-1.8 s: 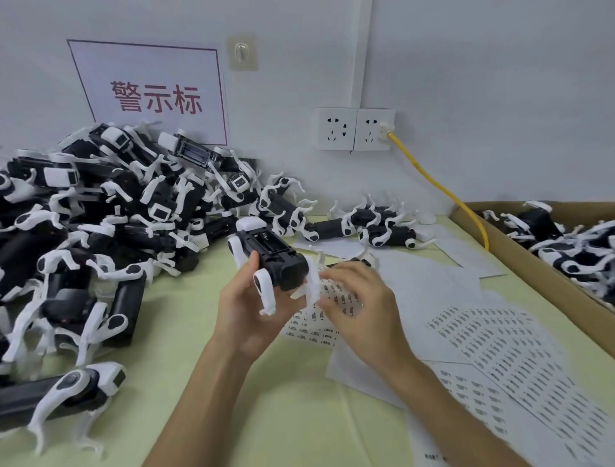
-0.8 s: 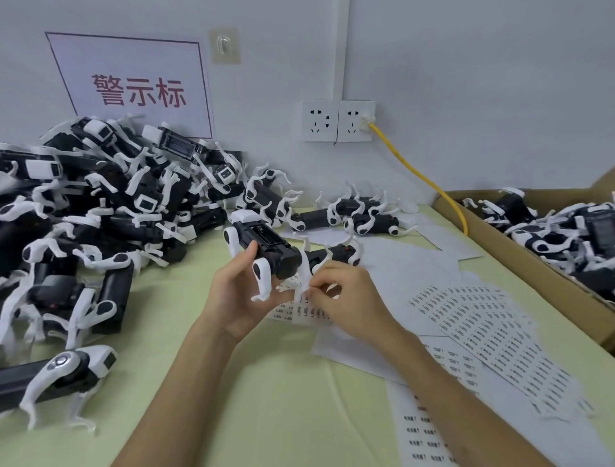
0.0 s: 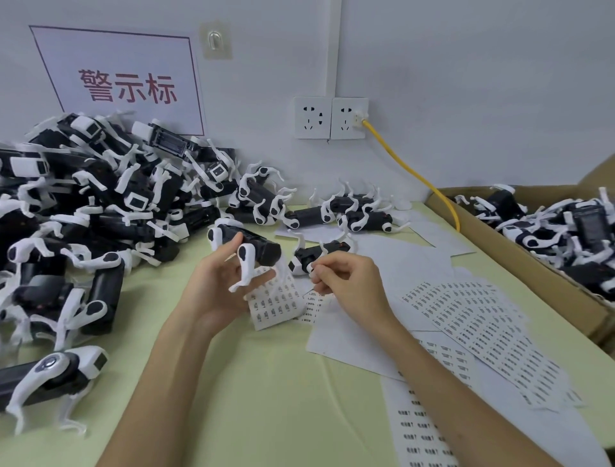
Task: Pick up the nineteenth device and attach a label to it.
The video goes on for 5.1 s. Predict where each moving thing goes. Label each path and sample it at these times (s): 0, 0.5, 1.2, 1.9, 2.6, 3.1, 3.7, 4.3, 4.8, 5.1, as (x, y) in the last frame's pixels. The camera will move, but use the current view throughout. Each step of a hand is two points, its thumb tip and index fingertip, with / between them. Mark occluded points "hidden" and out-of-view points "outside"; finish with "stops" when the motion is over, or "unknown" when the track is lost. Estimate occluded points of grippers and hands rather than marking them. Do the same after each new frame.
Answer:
black and white robot dog toy: (248, 246) (241, 235) (268, 249) (266, 244) (274, 248) (269, 244) (284, 235) stops
small sheet of printed labels: (275, 297) (269, 302) (276, 310) (275, 309) (278, 308) (278, 305) (248, 286) stops
tiny white label sticker: hidden hidden hidden hidden hidden (323, 249) (312, 230) (299, 239) (299, 242) hidden
left hand: (247, 237)/(253, 258) (236, 227)/(253, 239) (272, 243)/(266, 263) (265, 241)/(270, 263) (267, 245)/(271, 293) (285, 254)/(277, 259) (291, 229)/(306, 238) (304, 239)/(323, 251) (306, 240)/(320, 257) (305, 239)/(318, 259)
right hand: (322, 269)/(314, 271) (328, 274)/(308, 248) (310, 279)/(298, 253) (307, 269)/(306, 272) (303, 276)/(304, 280) (321, 255)/(318, 258) (326, 259)/(305, 232) (311, 271)/(294, 244) stops

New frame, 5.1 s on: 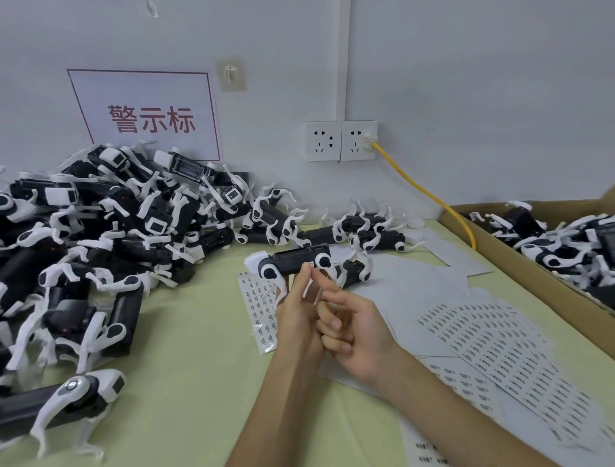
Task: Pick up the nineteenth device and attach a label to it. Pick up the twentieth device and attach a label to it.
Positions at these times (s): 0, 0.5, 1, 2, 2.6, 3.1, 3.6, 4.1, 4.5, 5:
black and white robot dog toy: (293, 261) (292, 263) (296, 265) (285, 269) (311, 261) (413, 207) hidden hidden hidden hidden
black and white robot dog toy: (349, 272) (349, 272) (349, 272) (349, 272) (349, 272) (349, 272) (349, 272) (339, 283) (341, 278) (342, 285)
left hand: (316, 262)/(330, 281) (317, 265)/(328, 278) (314, 266)/(313, 278) (304, 269)/(297, 276) (307, 264)/(325, 265) (327, 281)/(343, 272) (312, 286)/(319, 269) (331, 303)/(336, 281) (305, 278)/(317, 269) (296, 275)/(312, 291)
right hand: (321, 295)/(304, 269) (322, 296)/(301, 273) (326, 290)/(305, 273) (346, 282)/(325, 279) (330, 267)/(331, 254) (449, 222)/(408, 227) (473, 242)/(449, 231) (359, 285)/(355, 270) (358, 296)/(353, 260) (352, 300)/(344, 267)

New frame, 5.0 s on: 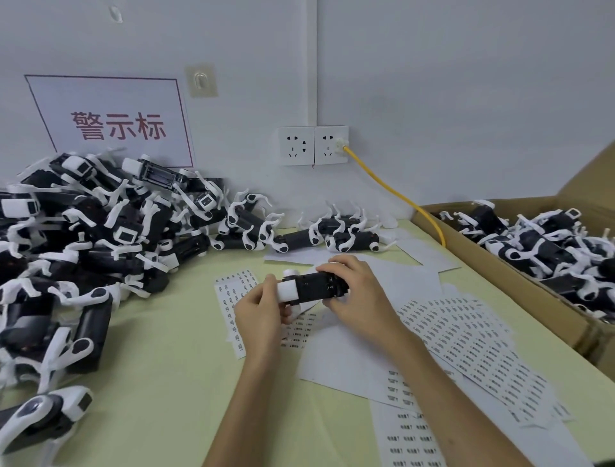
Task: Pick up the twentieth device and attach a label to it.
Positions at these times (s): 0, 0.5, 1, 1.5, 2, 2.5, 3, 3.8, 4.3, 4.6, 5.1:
black and white robot dog toy: (314, 287) (327, 262) (306, 274) (321, 284) (299, 276) (289, 272) (226, 288) (231, 275) (278, 296) stops
small sheet of printed labels: (235, 308) (235, 308) (235, 308) (235, 308) (235, 308) (235, 308) (235, 308) (291, 287) (307, 280) stops
left hand: (270, 279)/(287, 294) (299, 269)/(316, 273) (296, 266)/(314, 264) (313, 274)/(334, 283) (279, 260)/(311, 268) (277, 258)/(293, 256) (209, 277)/(233, 274) (209, 258)/(240, 249) (273, 260)/(292, 263) (281, 262)/(296, 264) (282, 262)/(297, 264)
right hand: (327, 301)/(318, 269) (331, 264)/(330, 268) (305, 279)/(305, 273) (324, 258)/(319, 283) (314, 274)/(307, 279) (317, 277)/(310, 281) (301, 324)/(298, 307) (296, 298)/(303, 295) (319, 278)/(320, 274) (315, 277)/(314, 278) (313, 281)/(316, 279)

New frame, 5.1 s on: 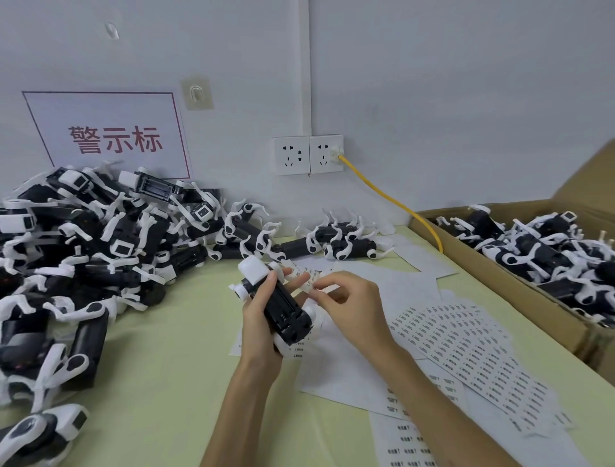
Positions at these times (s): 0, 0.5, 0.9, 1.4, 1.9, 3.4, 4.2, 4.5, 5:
black and white robot dog toy: (279, 306) (283, 312) (279, 311) (279, 310) (281, 311) (229, 305) (266, 307) (262, 304) (281, 305)
small sheet of printed labels: (306, 287) (303, 288) (302, 290) (307, 292) (307, 293) (291, 298) (306, 306) (306, 302) (311, 298)
left hand: (278, 273)/(293, 274) (286, 277)/(292, 284) (279, 277)/(286, 283) (280, 276)/(286, 283) (283, 276)/(287, 283) (226, 277)/(249, 290) (260, 273)/(282, 278) (253, 270)/(277, 272) (288, 271)/(297, 273)
right hand: (310, 290)/(313, 288) (312, 299)/(311, 306) (306, 303)/(305, 307) (304, 308)/(303, 310) (307, 309)/(306, 314) (320, 294)/(316, 294) (306, 285)/(309, 286) (307, 288)/(308, 291) (309, 288)/(306, 302)

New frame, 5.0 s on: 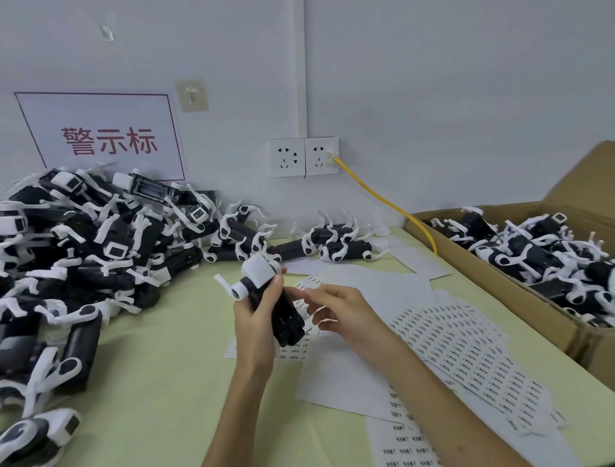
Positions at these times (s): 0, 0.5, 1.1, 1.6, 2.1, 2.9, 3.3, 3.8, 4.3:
black and white robot dog toy: (277, 306) (282, 305) (252, 282) (258, 281) (257, 278) (253, 279) (253, 279) (250, 282) (246, 285)
small sheet of printed labels: (307, 299) (312, 301) (279, 303) stops
tiny white label sticker: hidden hidden (289, 264) (260, 287) (267, 280) (267, 280) (267, 280) (265, 282) hidden
left hand: (284, 273)/(293, 275) (297, 284)/(294, 301) (242, 280)/(258, 271) (256, 279)/(270, 284) (259, 279)/(262, 288) (269, 283)/(263, 287) (266, 280)/(257, 287) (265, 284)/(249, 288) (257, 285)/(238, 291)
right hand: (305, 290)/(302, 303) (306, 297)/(308, 303) (307, 283)/(287, 268) (277, 320)/(257, 290) (281, 313)/(263, 285) (282, 309)/(262, 283) (282, 307)/(263, 283) (281, 308)/(259, 286) (281, 308)/(255, 289)

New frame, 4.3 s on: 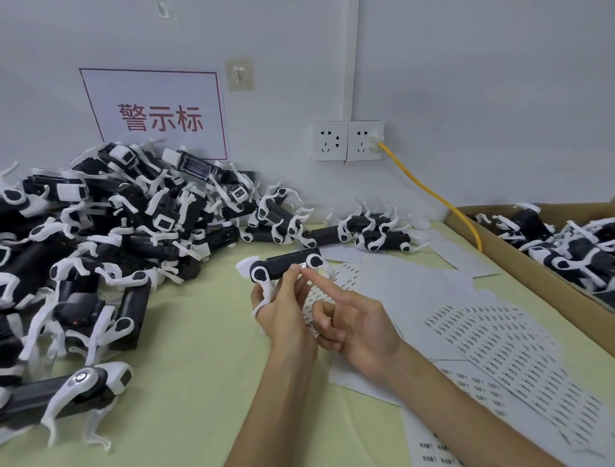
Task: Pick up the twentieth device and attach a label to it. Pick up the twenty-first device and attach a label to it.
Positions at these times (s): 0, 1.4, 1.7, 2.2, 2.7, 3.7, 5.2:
black and white robot dog toy: (285, 266) (279, 265) (270, 266) (296, 254) (306, 260) hidden hidden
left hand: (296, 266)/(276, 271) (296, 265)/(289, 270) (279, 264)/(270, 273) (289, 257)/(291, 259) (316, 261)/(301, 250) (307, 291)/(319, 276) (231, 193)/(235, 215)
right hand: (323, 290)/(296, 270) (335, 285)/(303, 278) (346, 277)/(320, 279) (355, 268)/(338, 266) (336, 268)/(327, 257) (439, 250)/(420, 246) (393, 256)/(380, 258)

